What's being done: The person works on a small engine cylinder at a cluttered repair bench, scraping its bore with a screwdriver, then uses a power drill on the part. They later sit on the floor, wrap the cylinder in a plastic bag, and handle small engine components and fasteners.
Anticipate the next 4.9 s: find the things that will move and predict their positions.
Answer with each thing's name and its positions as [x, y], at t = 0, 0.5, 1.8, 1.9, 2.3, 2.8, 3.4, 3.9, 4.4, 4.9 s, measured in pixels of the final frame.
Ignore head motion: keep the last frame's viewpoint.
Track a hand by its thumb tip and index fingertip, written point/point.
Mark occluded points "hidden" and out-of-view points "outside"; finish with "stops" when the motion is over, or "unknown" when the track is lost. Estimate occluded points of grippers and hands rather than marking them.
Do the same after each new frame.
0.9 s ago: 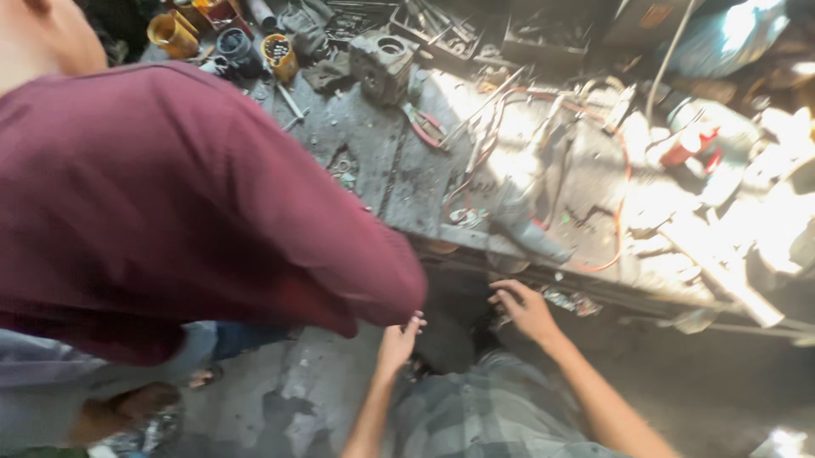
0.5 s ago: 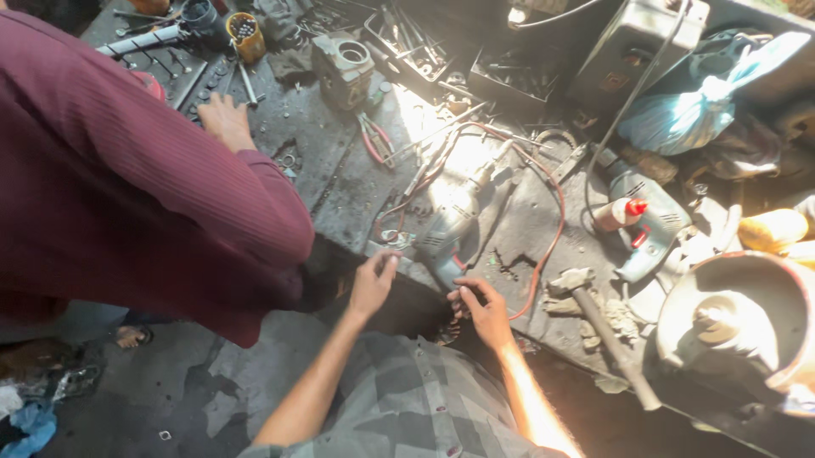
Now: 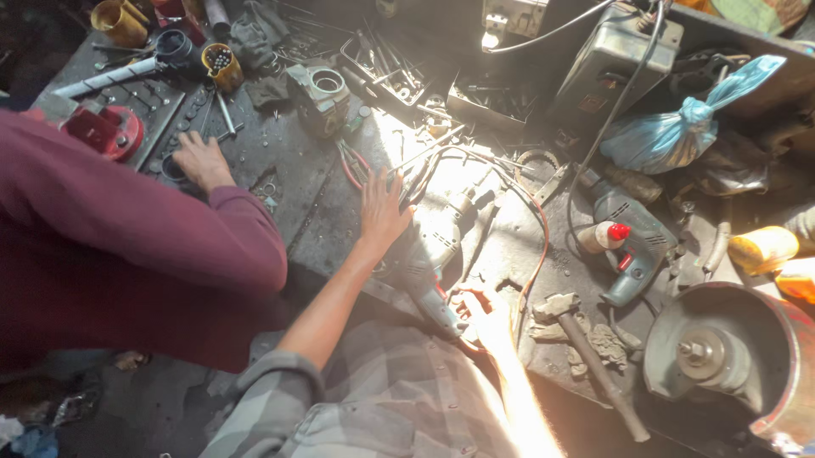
grey metal engine cylinder: [320, 99] [320, 99] [319, 97] [321, 98] [299, 108] [300, 129] [360, 224] [330, 224] stops
red power cord: [522, 191] [505, 169] [518, 181] [518, 181] [518, 181] [518, 181] [518, 181] [518, 181] [511, 169] [481, 192]
left hand: [413, 205]/[401, 171] [399, 215]/[394, 197] [304, 98]/[319, 77] [311, 98]/[319, 79] [322, 110]/[302, 95] [316, 150]/[301, 137] [376, 219]/[355, 183] [342, 218]/[321, 192] [332, 207]/[308, 186] [332, 204]/[308, 184]
right hand: [464, 297]/[460, 288] [477, 276]/[474, 269] [464, 277]/[460, 270] [461, 279]/[458, 271] [464, 278]/[460, 271] [458, 275]/[453, 268] [454, 273]/[448, 269] [406, 255]/[403, 242] [413, 194]/[405, 189] [479, 163]/[453, 156]

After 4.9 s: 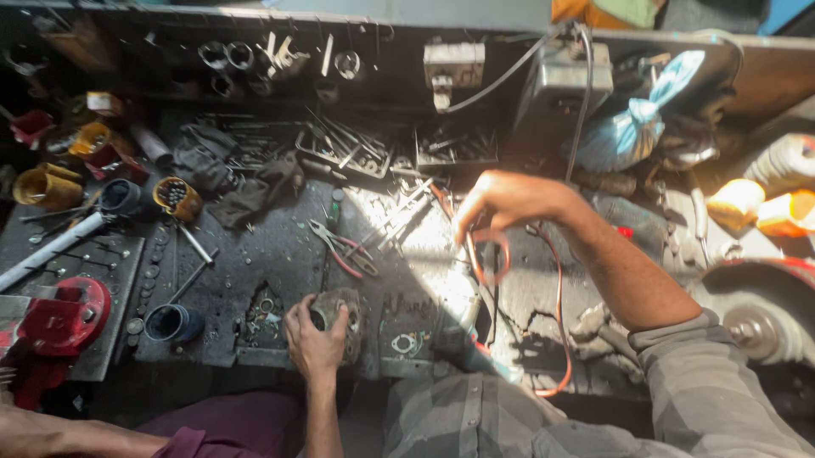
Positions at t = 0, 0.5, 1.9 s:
red power cord: [490, 248] [446, 165] [446, 165]
grey power drill with bit: [466, 305] [466, 305] [487, 337]
right hand: [489, 230]/[462, 231] [448, 257]/[440, 251] [511, 416]/[514, 363]

